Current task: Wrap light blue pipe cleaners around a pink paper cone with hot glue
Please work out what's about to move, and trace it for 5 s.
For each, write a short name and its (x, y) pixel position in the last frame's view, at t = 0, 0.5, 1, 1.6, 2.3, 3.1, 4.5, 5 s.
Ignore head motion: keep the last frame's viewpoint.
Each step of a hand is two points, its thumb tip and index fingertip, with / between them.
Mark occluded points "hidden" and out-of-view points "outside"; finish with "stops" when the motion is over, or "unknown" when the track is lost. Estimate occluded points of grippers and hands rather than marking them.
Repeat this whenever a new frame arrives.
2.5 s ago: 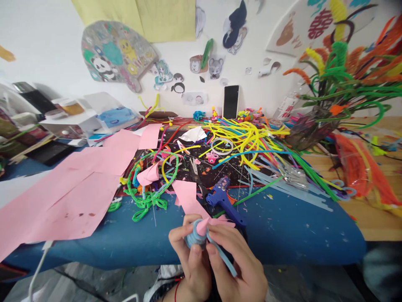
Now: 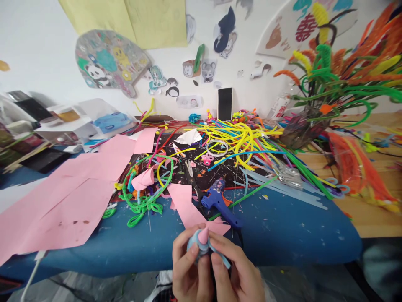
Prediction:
pink paper cone wrapped in light blue pipe cleaner: (200, 242) (197, 243) (205, 237) (213, 241) (207, 245) (204, 246) (206, 236) (201, 240)
right hand: (214, 254)/(205, 241) (207, 260)/(201, 254) (210, 253)/(208, 244) (228, 244)/(223, 237) (228, 255)/(217, 249) (206, 254)/(203, 235) (223, 239)/(214, 235) (217, 246)/(209, 254)

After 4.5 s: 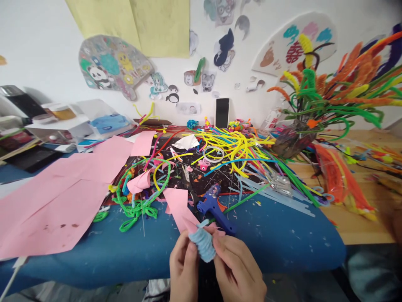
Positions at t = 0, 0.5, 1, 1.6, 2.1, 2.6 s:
pink paper cone wrapped in light blue pipe cleaner: (202, 241) (197, 245) (180, 234) (186, 219) (173, 237) (174, 238)
blue hot glue gun: (212, 206) (212, 206) (212, 206) (260, 205) (244, 244) (231, 251)
left hand: (193, 241)/(200, 231) (187, 237)/(204, 236) (185, 236)/(188, 224) (191, 221)/(186, 215) (167, 215)/(172, 233) (167, 217)/(171, 233)
right hand: (218, 244)/(210, 239) (212, 251)/(204, 258) (214, 230)/(211, 217) (261, 210)/(247, 203) (227, 245)/(232, 251) (226, 250)/(228, 257)

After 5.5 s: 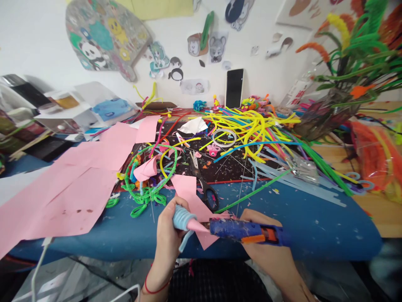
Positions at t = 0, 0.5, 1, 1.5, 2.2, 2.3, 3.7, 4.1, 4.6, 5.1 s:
pink paper cone wrapped in light blue pipe cleaner: (186, 220) (187, 214) (185, 215) (153, 195) (189, 207) (188, 207) (203, 248) (210, 254) (212, 263) (212, 262)
blue hot glue gun: (243, 231) (245, 225) (244, 222) (243, 192) (219, 196) stops
left hand: (174, 199)/(185, 214) (174, 201)/(184, 208) (172, 202)/(185, 210) (149, 185)/(159, 193) (177, 199)/(183, 209) (176, 198)/(183, 209) (202, 250)/(200, 260) (203, 258)/(198, 271) (195, 263)/(207, 265) (193, 265)/(207, 267)
right hand: (240, 226)/(246, 240) (236, 219)/(244, 235) (235, 216)/(242, 233) (241, 200)/(247, 193) (230, 235)/(205, 227) (228, 238)/(204, 228) (230, 241)/(223, 253) (233, 247)/(227, 265) (229, 259)/(233, 250) (233, 260)/(247, 268)

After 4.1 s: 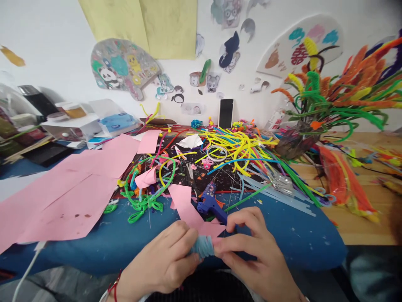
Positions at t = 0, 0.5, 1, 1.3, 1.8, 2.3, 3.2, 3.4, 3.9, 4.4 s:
pink paper cone wrapped in light blue pipe cleaner: (203, 246) (204, 255) (204, 255) (204, 256) (206, 261) (201, 248) (219, 227) (222, 230) (223, 238) (221, 241)
left hand: (197, 249)/(192, 265) (189, 259)/(200, 259) (187, 261)/(200, 261) (189, 264)/(199, 256) (191, 274)/(197, 270) (196, 253)/(193, 264) (223, 251)/(212, 229) (223, 261)/(216, 237) (219, 243)/(215, 228) (219, 248)/(217, 234)
right hand: (221, 239)/(216, 252) (218, 250)/(221, 239) (221, 252)/(231, 255) (220, 252)/(228, 254) (219, 258)/(227, 258) (234, 248)/(233, 229) (225, 239)/(208, 223) unknown

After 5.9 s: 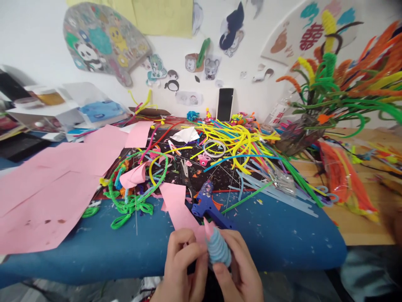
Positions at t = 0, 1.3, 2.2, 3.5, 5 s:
pink paper cone wrapped in light blue pipe cleaner: (216, 246) (212, 259) (219, 259) (215, 256) (234, 275)
left hand: (196, 250)/(203, 249) (188, 253)/(202, 259) (201, 260)/(206, 263) (225, 282)/(211, 250) outside/(223, 268)

